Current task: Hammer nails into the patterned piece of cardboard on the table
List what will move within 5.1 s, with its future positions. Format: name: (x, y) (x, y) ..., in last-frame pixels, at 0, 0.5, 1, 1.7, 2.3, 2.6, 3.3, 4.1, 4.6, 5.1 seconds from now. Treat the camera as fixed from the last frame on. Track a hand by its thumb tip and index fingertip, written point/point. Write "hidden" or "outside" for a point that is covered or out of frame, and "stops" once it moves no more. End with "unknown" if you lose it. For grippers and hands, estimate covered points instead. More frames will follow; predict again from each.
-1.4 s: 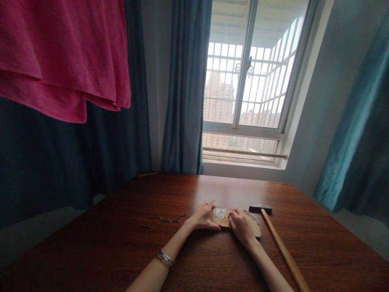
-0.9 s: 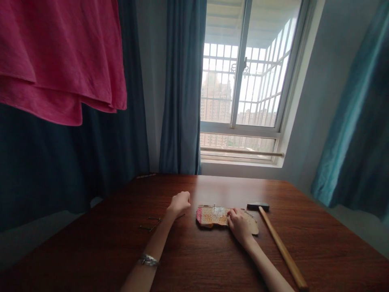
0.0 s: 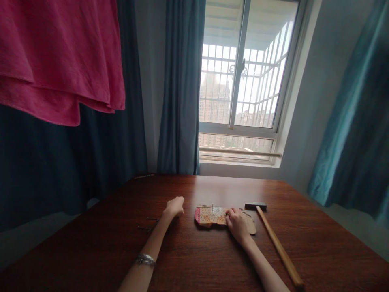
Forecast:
small metal nail: (198, 206) (209, 200) (220, 209) (220, 210) (229, 202) (221, 198) (216, 206) stops
left hand: (180, 214)/(182, 208) (207, 203)/(208, 204) (220, 211)/(220, 212) (221, 211)/(222, 212) (202, 195)/(202, 195) (201, 204)/(205, 200) (209, 206)/(213, 206) (214, 206)/(214, 202) (215, 207)/(214, 207) (214, 206)/(214, 207)
right hand: (230, 216)/(226, 216) (229, 214)/(225, 211) (225, 217)/(219, 213) (225, 215)/(220, 211) (229, 203)/(227, 204) (221, 200)/(220, 199) (216, 206)/(215, 205) stops

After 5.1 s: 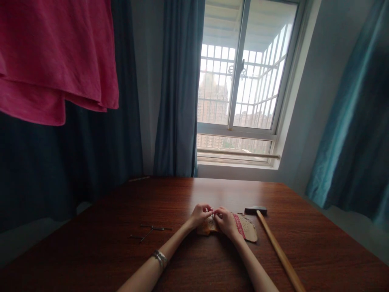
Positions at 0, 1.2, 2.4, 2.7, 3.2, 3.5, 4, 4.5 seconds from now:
wooden-handled hammer: (271, 236) (269, 234) (226, 216) (227, 219) (226, 218) (226, 219) (225, 223) (228, 219)
right hand: (213, 213)/(214, 214) (279, 255)/(284, 256) (237, 234)/(234, 224) (237, 239)/(233, 230) (237, 240)/(233, 230) (238, 239)/(233, 229) (236, 242)/(232, 233) (239, 242)/(234, 233)

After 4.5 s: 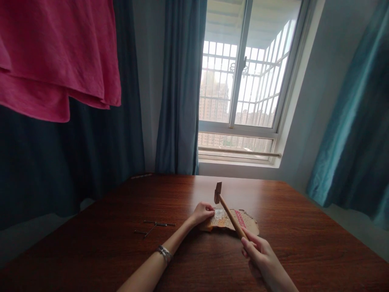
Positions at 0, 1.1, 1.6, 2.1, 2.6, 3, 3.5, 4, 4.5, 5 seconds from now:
wooden-handled hammer: (230, 216) (230, 219) (230, 218) (229, 218) (229, 216) (228, 221) (229, 219) (229, 221) (262, 219) (282, 231)
right hand: (242, 237)/(237, 230) (242, 238)/(236, 231) (242, 239)/(236, 230) (241, 240)/(236, 230) (241, 239)/(236, 229) (240, 241)/(235, 231) (241, 242)/(235, 231) (240, 243)/(234, 234) (269, 242)/(271, 231) (294, 255)/(291, 246)

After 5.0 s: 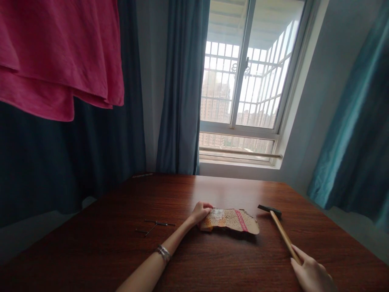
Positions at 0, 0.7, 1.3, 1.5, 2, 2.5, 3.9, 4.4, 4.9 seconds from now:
small metal nail: (171, 225) (171, 225) (171, 225) (171, 225) hidden hidden (215, 216) (220, 219) (224, 205)
left hand: (209, 210)/(213, 209) (209, 209)/(214, 208) (209, 210)/(213, 208) (209, 210)/(213, 208) (202, 204)/(206, 203) (171, 224)/(173, 225) (217, 217)/(216, 219) (221, 219)/(220, 221) (208, 201)/(211, 200)
right hand: (295, 257)/(292, 248) (290, 264)/(285, 255) (238, 216)/(234, 214) (233, 218)/(229, 219) (235, 222)/(230, 222) (234, 223)/(230, 222) (222, 221)/(219, 220) (222, 222)/(219, 222) (225, 206)/(223, 206)

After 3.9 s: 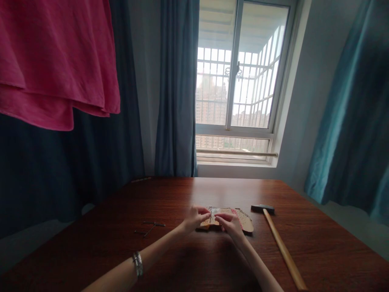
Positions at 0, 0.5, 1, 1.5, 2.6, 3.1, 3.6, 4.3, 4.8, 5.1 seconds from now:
small metal nail: (210, 213) (215, 216) (219, 203) (214, 206) stops
left hand: (212, 214)/(211, 217) (215, 216)/(215, 218) (204, 200)/(207, 199) (206, 210)/(212, 200) (206, 211)/(212, 202) (210, 208)/(213, 201) (215, 207)/(214, 206) stops
right hand: (217, 217)/(214, 217) (216, 219)/(214, 219) (220, 204)/(219, 204) (214, 206)/(214, 204) (214, 208)/(213, 207) (213, 209)/(212, 208) (214, 209)/(213, 208) (214, 209)/(214, 207) stops

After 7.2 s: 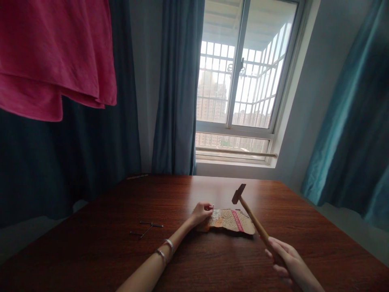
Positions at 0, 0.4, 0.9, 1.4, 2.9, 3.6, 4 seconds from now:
wooden-handled hammer: (254, 220) (233, 215) (229, 215) (228, 215) (230, 213) (231, 214) (232, 210)
right hand: (266, 241)/(265, 247) (245, 230)/(240, 223) (243, 232)/(238, 222) (242, 232)/(236, 222) (243, 232)/(239, 220) stops

